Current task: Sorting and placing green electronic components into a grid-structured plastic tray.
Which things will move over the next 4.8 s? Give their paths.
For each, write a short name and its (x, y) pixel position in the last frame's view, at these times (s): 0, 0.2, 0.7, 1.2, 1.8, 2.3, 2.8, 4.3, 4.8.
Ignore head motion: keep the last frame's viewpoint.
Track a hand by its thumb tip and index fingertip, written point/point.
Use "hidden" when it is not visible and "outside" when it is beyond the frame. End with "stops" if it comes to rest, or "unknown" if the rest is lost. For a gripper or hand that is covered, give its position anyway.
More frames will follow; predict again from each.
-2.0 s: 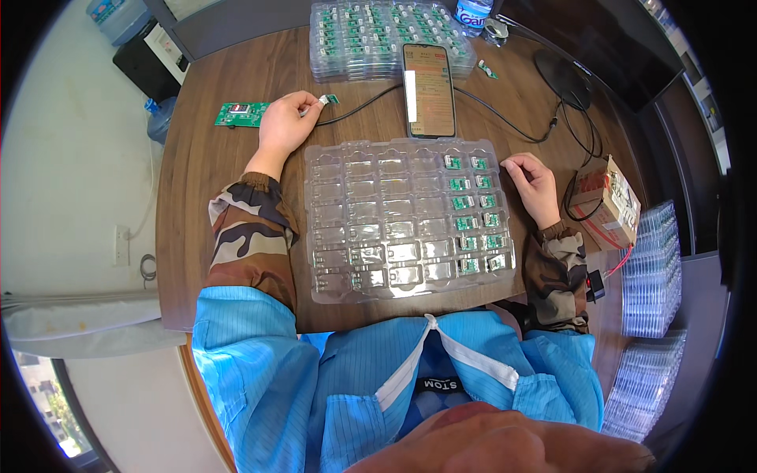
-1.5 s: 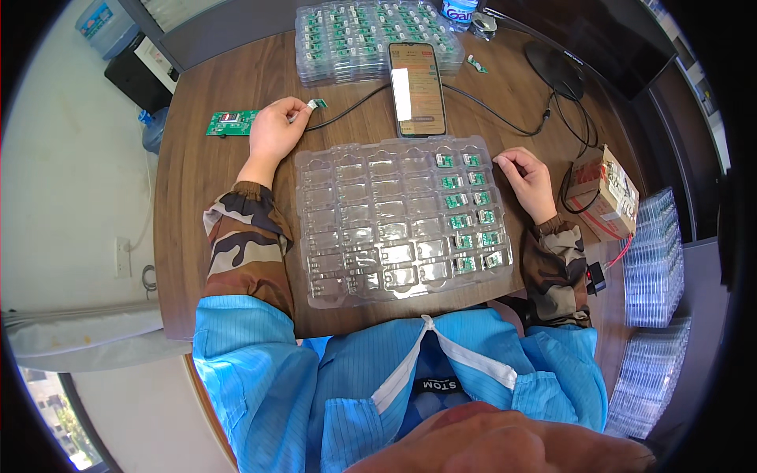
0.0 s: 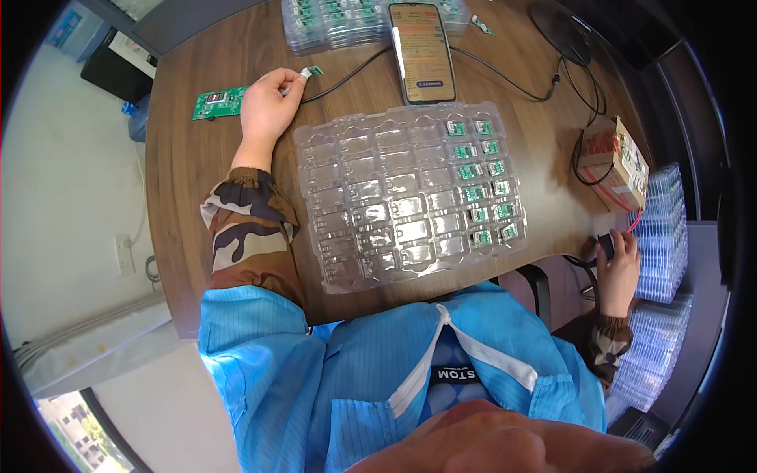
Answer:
small green circuit board with white socket: (315, 71) (314, 73) (317, 70) (327, 66) (319, 70) (356, 87) (365, 88) stops
small green circuit board with white socket: (455, 128) (455, 128) (455, 128) (455, 128) (455, 128) (455, 128) (455, 128) (323, 56) (313, 61)
black power switch with red wires: (607, 246) (598, 238) (602, 231) hidden hidden hidden hidden hidden hidden
right hand: (603, 243)/(610, 226) (602, 248)/(605, 229) (605, 242)/(606, 233) (590, 199)/(593, 183) (322, 72)/(323, 66) (362, 78)/(361, 78) (476, 113)/(468, 104) (332, 58)/(325, 51) (323, 62)/(322, 55)

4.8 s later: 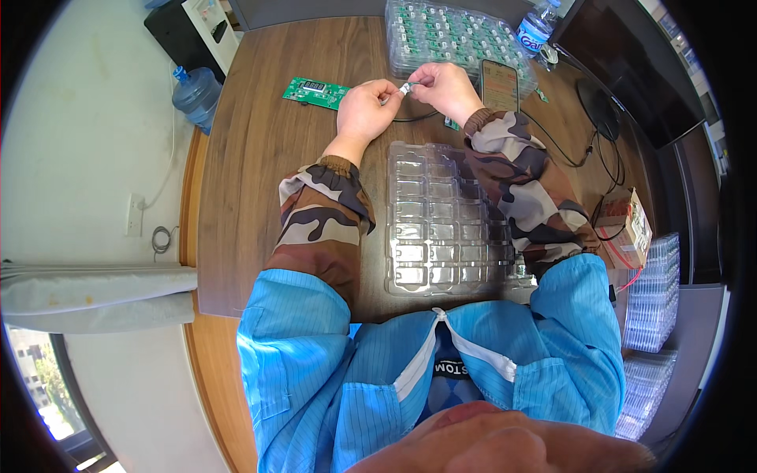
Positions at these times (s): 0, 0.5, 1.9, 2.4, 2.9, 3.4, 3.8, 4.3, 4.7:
white ribbon cable with plug: (403, 90) (400, 90) (383, 96) (382, 96) (384, 97) (386, 97) (389, 100) (394, 98) (396, 102)
left hand: (399, 96)/(393, 97) (397, 96)/(390, 96) (380, 100)/(371, 100) (380, 101)/(371, 99) (380, 101)/(372, 100) (384, 100)/(376, 100) (388, 103)/(380, 103) stops
right hand: (413, 89)/(412, 83) (408, 91)/(405, 83) (592, 293)/(594, 286) (592, 295)/(595, 286) (597, 295)/(597, 287) (594, 295)/(599, 287) (583, 218)/(586, 204) (505, 102)/(513, 76) (514, 98)/(516, 82)

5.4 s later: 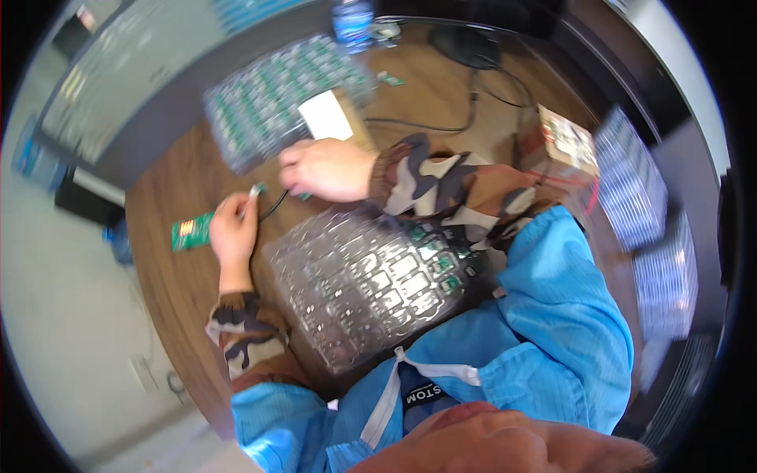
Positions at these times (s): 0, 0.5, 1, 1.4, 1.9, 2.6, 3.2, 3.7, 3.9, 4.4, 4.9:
small green circuit board with white socket: (303, 195) (517, 204) (651, 200) (635, 191) hidden hidden hidden hidden hidden hidden hidden
small green circuit board with white socket: (259, 188) (243, 192) (230, 190) (234, 190) (245, 188) (259, 184) (260, 183) (263, 182) (261, 182) hidden hidden
white ribbon cable with plug: (254, 192) (239, 197) (226, 194) (229, 194) (241, 192) (253, 189) (254, 188) (257, 187) (254, 186) hidden hidden
left hand: (254, 197)/(250, 201) (239, 200)/(236, 204) (226, 197)/(222, 205) (224, 203)/(221, 209) (242, 197)/(236, 200) (253, 195)/(248, 197) stops
right hand: (300, 190)/(301, 184) (525, 218)/(515, 201) (652, 201)/(653, 200) (637, 191)/(638, 191) (652, 184)/(653, 177) (441, 164)/(435, 155) (435, 183)/(429, 172) stops

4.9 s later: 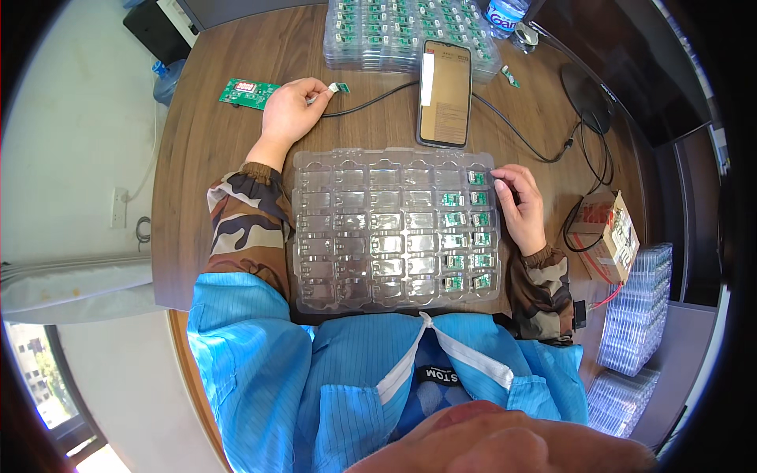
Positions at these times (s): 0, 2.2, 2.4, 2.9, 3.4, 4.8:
black power switch with red wires: (578, 313) (578, 313) (578, 313) (578, 313) (579, 301) (589, 285)
right hand: (497, 183)/(497, 174) (498, 170)/(494, 161) (497, 172)/(494, 162) (546, 257)/(548, 248) (574, 309)/(585, 289) (587, 290)/(595, 279)

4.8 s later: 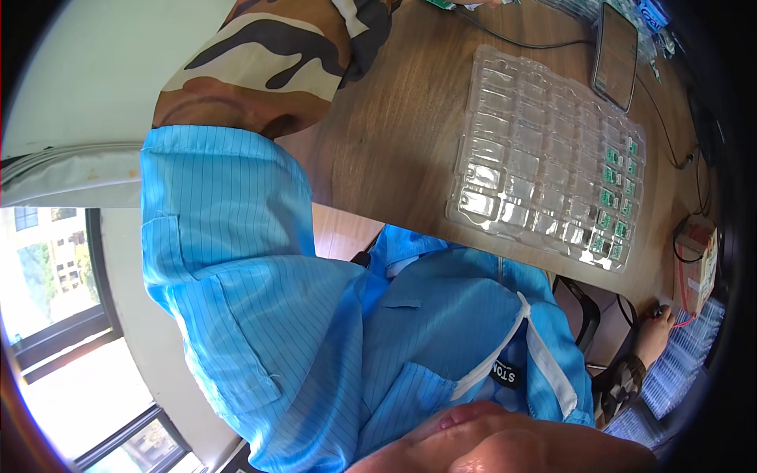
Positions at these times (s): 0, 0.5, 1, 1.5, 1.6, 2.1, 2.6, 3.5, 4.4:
small green circuit board with white socket: hidden (550, 46) (550, 46) (550, 46) (550, 46) (550, 46) (535, 41) (537, 36) (556, 22)
black power switch with red wires: (659, 312) (653, 308) hidden hidden hidden (654, 307) (653, 308) hidden (665, 330)
left hand: outside (523, 8)/outside unknown
right hand: (655, 316)/(664, 309) (650, 312)/(659, 302) (653, 298)/(661, 291) (663, 325)/(670, 316) (655, 312)/(661, 305) (648, 312)/(658, 301) (646, 317)/(658, 301) (674, 236)/(677, 227) (561, 31)/(559, 32)

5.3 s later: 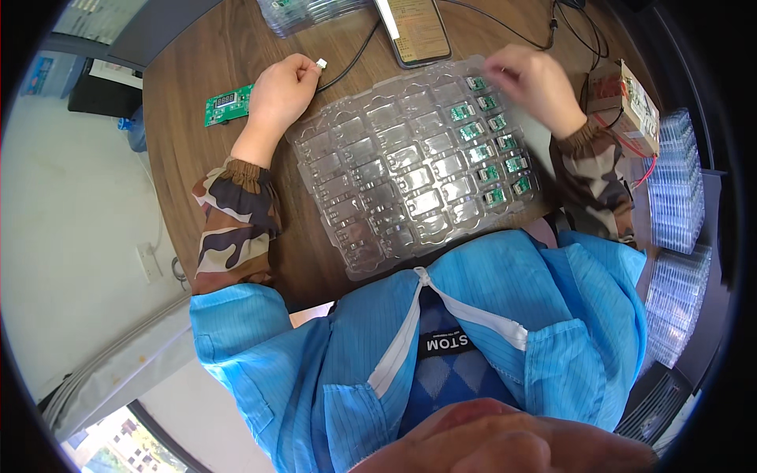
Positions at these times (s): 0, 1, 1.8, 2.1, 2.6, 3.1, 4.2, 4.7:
small green circuit board with white socket: (461, 111) (323, 38) (306, 61) (327, 70) (323, 74) stops
white ribbon cable with plug: (321, 64) (313, 60) (302, 66) (318, 73) (318, 75) (316, 76) (312, 78) (308, 77)
black power switch with red wires: (627, 200) (627, 200) (627, 200) (627, 200) (608, 182) (606, 178) (613, 183) hidden
left hand: (317, 67)/(308, 71) (311, 66)/(308, 68) (303, 71)/(302, 74) (313, 79)/(305, 82) (307, 82)/(301, 84) stops
right hand: (494, 72)/(491, 69) (326, 35)/(327, 36) (311, 57)/(311, 55) (445, 115)/(446, 98) (608, 185)/(611, 174) (607, 186)/(607, 175) (615, 190)/(611, 180) (541, 76)/(542, 61)

